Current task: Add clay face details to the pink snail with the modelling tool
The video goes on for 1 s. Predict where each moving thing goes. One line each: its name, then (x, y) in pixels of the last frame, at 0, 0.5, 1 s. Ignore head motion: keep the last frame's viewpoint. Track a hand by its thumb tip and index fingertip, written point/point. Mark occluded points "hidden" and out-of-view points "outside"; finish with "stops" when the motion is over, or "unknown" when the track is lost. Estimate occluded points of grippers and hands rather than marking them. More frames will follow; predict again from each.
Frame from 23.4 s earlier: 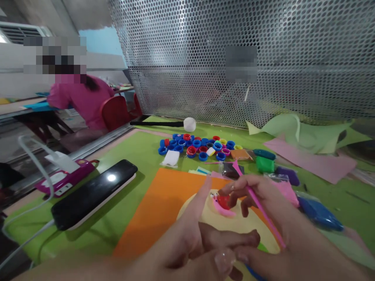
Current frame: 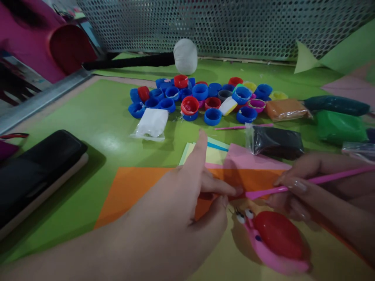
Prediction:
left hand: (221, 199)/(236, 194) (220, 207)/(211, 127) (221, 210)/(221, 124)
right hand: (280, 182)/(283, 198) (278, 173)/(286, 193) (280, 180)/(286, 208)

